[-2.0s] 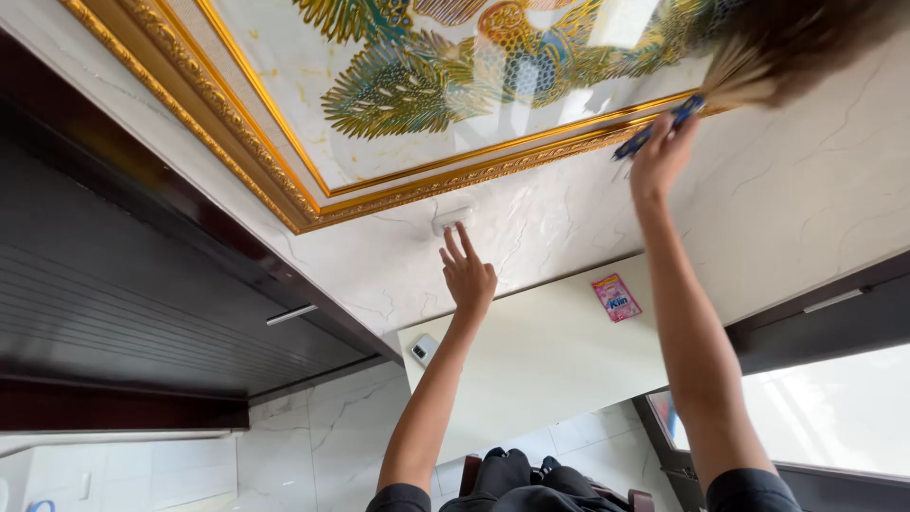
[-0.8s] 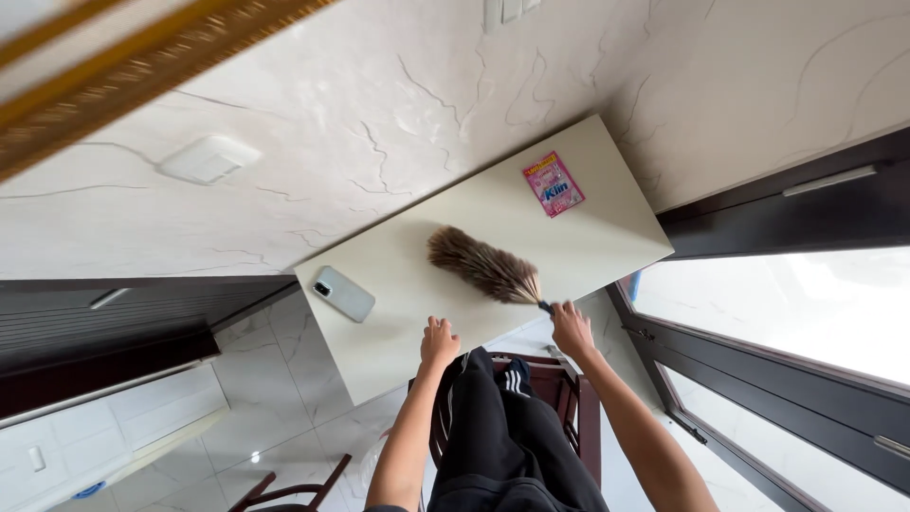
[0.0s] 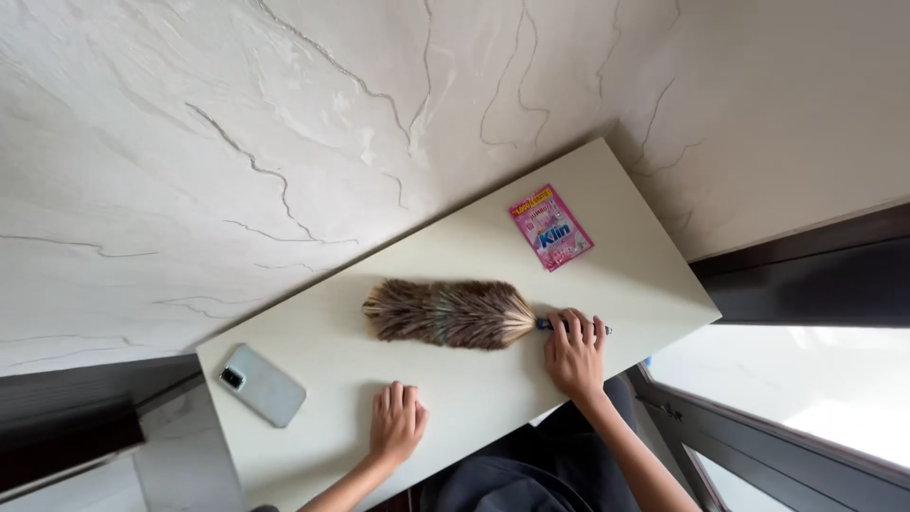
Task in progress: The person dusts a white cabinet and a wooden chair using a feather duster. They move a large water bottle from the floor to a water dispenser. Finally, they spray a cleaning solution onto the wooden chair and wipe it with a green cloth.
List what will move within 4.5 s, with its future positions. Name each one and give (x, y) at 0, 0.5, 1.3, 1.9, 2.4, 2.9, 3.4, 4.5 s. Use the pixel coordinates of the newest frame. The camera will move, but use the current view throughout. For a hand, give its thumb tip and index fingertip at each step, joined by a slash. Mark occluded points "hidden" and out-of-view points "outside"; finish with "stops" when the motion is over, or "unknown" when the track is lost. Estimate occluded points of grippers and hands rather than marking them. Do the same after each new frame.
pale smartphone: (263, 385) (263, 385) (263, 385) (300, 374) (348, 396) (451, 494) outside outside
pink detergent sachet: (550, 228) (550, 228) (550, 228) (557, 249) (505, 241) (452, 439) (451, 489) outside
left hand: (419, 399)/(413, 390) (420, 406)/(413, 403) (311, 366)/(257, 375) (322, 367)/(265, 376) (351, 384)/(327, 383) (445, 478)/(417, 470) outside outside
right hand: (551, 332)/(552, 307) (545, 338)/(544, 315) (554, 270)/(571, 244) (551, 266)/(563, 218) (506, 241)/(498, 233) (451, 448)/(434, 438) (446, 501)/(435, 493) (529, 506)/(520, 488)

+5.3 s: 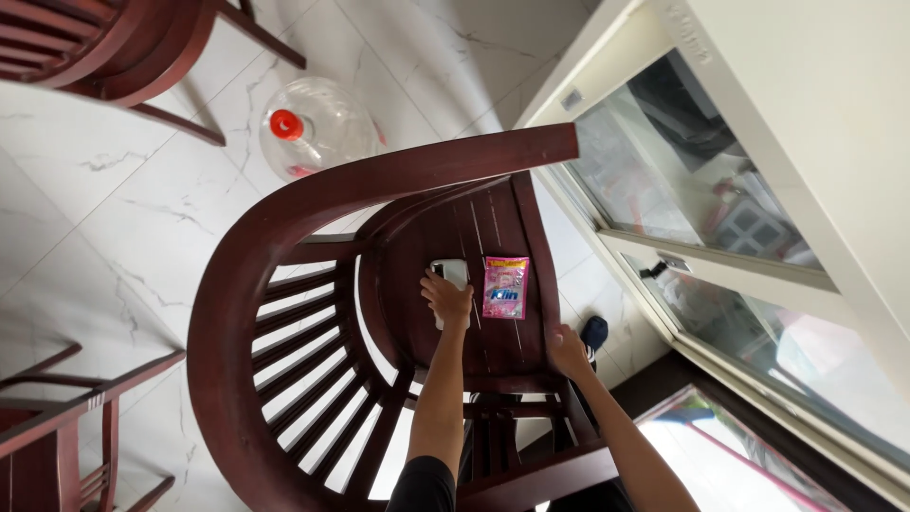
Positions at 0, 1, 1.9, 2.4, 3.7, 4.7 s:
pale smartphone: (449, 287) (559, 387) stops
left hand: (474, 286)/(428, 268) (851, 319)/(900, 274) (887, 323)/(885, 218) (889, 324)/(890, 219) (856, 307)/(868, 213) (878, 325)/(881, 217)
right hand: (550, 330)/(557, 324) outside outside outside outside outside

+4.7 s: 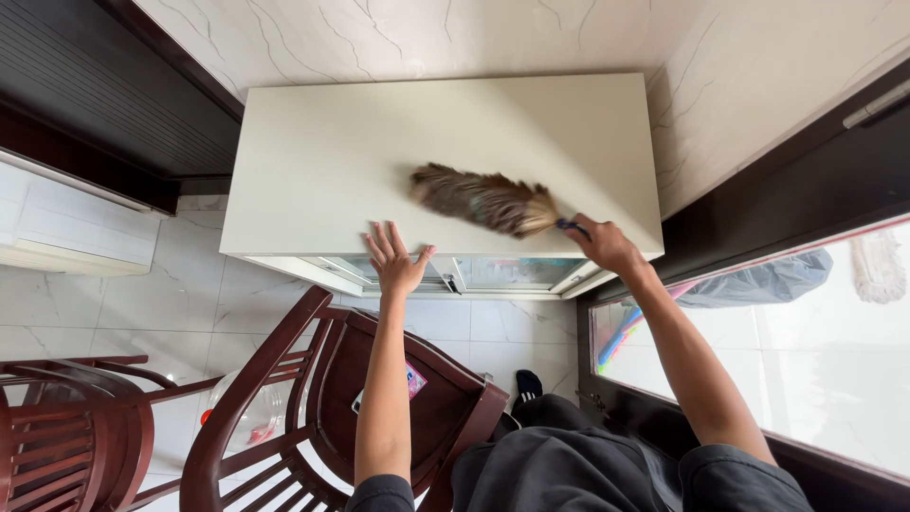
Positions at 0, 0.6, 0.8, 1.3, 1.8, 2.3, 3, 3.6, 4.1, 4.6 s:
feather duster with blue handle: (498, 205) (510, 170) (547, 145) (517, 161) (601, 206) (546, 234) (529, 171) (391, 225) (427, 205) (421, 138)
left hand: (436, 248)/(388, 221) (430, 247)/(381, 223) (430, 250)/(382, 223) (424, 248)/(384, 226) (419, 248)/(396, 223) (416, 260)/(399, 218) (396, 272)/(388, 245) (394, 256)/(401, 244) (399, 240)/(406, 234) (422, 235)/(423, 232)
right hand: (569, 233)/(575, 225) (567, 210)/(573, 207) (566, 207)/(574, 204) (542, 223)/(550, 223) (593, 280)/(602, 271) (570, 312)/(574, 312) (527, 235)/(531, 240) (465, 224)/(471, 221) (502, 198)/(502, 193) (481, 172)/(483, 165)

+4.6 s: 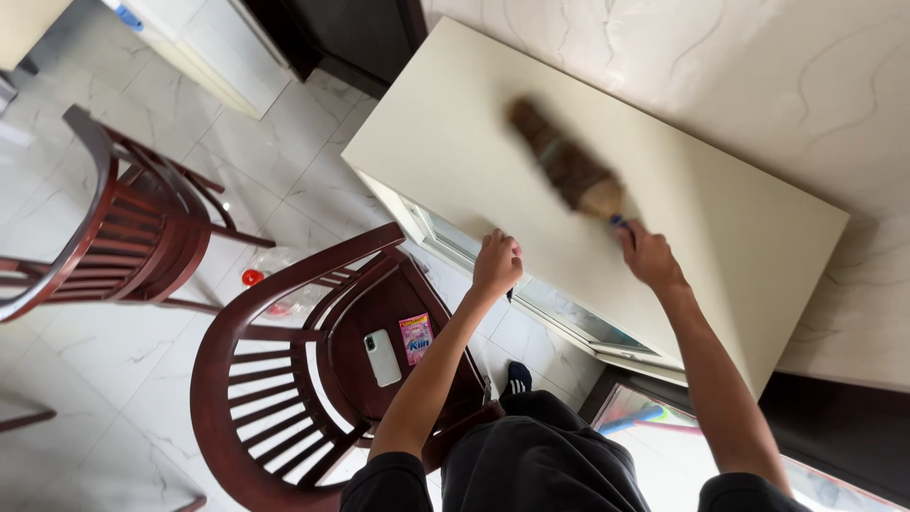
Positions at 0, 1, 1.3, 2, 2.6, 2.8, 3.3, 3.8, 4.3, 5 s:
feather duster with blue handle: (572, 168) (460, 122) (495, 69) (405, 79) (380, 168) (417, 154) (458, 212) (559, 272) (671, 318) (842, 258)
left hand: (512, 256)/(514, 254) (534, 263)/(518, 255) (536, 260)/(518, 252) (534, 259)/(517, 251) (520, 261)/(513, 248) (494, 283)/(493, 266) (468, 275)/(468, 268) (522, 270)/(530, 249) (551, 268)/(564, 246) (600, 255)/(598, 209)
right hand: (609, 236)/(614, 229) (519, 157)/(527, 156) (519, 126)/(526, 133) (457, 122)/(465, 121) (441, 189)/(451, 184) (459, 209)/(468, 206) (496, 283)/(503, 281) (585, 357)/(591, 353) (664, 401)/(668, 399) (811, 313)/(833, 315)

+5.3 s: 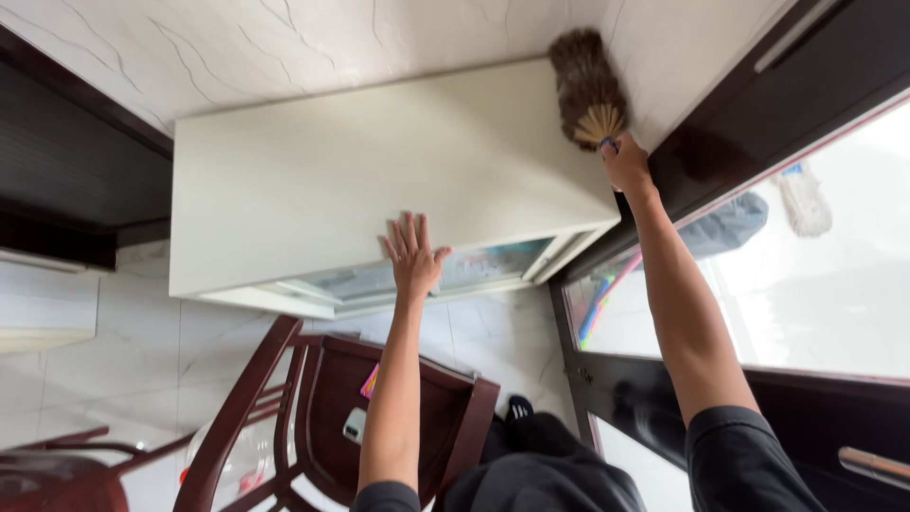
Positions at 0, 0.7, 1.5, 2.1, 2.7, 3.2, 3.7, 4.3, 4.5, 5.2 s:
feather duster with blue handle: (590, 97) (564, 242) (597, 345) (575, 435) (504, 455) (470, 475) (472, 465) (520, 455) (532, 458) (574, 472)
dark red wooden armchair: (330, 427) (330, 427) (330, 427) (330, 427) (330, 427) (381, 500) outside outside outside outside
left hand: (450, 245)/(420, 213) (457, 252)/(432, 221) (452, 334)/(448, 309) (411, 471)/(410, 472) outside outside/(204, 489) outside/(208, 488) outside outside outside
right hand: (604, 144)/(611, 145) (593, 324)/(600, 314) (604, 407)/(612, 401) (581, 490)/(588, 499) outside outside outside outside outside outside

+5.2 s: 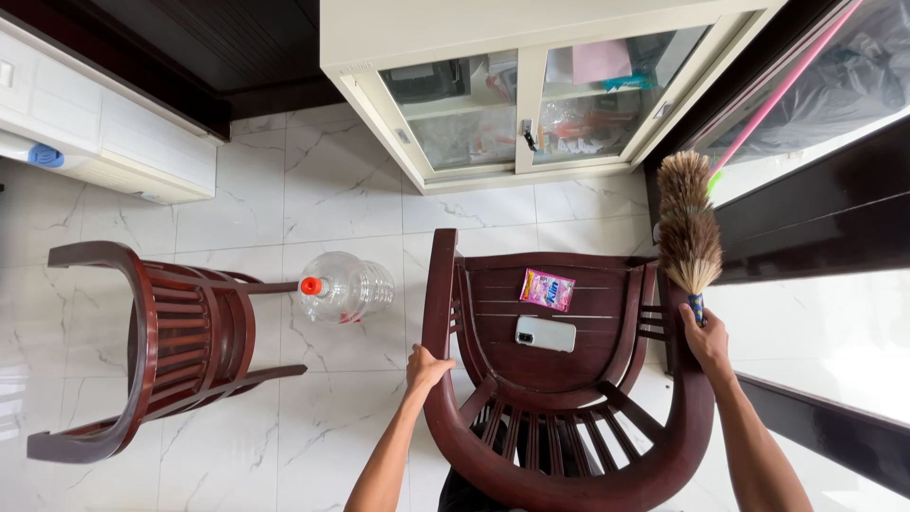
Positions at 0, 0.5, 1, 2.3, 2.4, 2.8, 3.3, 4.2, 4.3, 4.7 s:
feather duster with blue handle: (690, 235) (691, 257) (527, 178) (440, 89) (460, 88) (470, 107) (475, 64) (595, 45) (586, 52) (524, 82)
dark red wooden armchair: (557, 363) (548, 373) (547, 314) stops
left hand: (453, 364)/(421, 352) (446, 384)/(411, 360) (420, 343)/(415, 337) (352, 49)/(354, 33) (366, 43)/(371, 27) (384, 57)/(392, 35) (408, 49)/(424, 16) (417, 31)/outside stops
right hand: (682, 305)/(687, 321) (681, 328)/(692, 334) (518, 256)/(529, 262) (424, 150)/(425, 161) (425, 145)/(422, 155) (428, 136)/(420, 141) (417, 78)/(408, 76) (532, 62)/(520, 67) (533, 64)/(522, 68) (474, 102)/(465, 104)

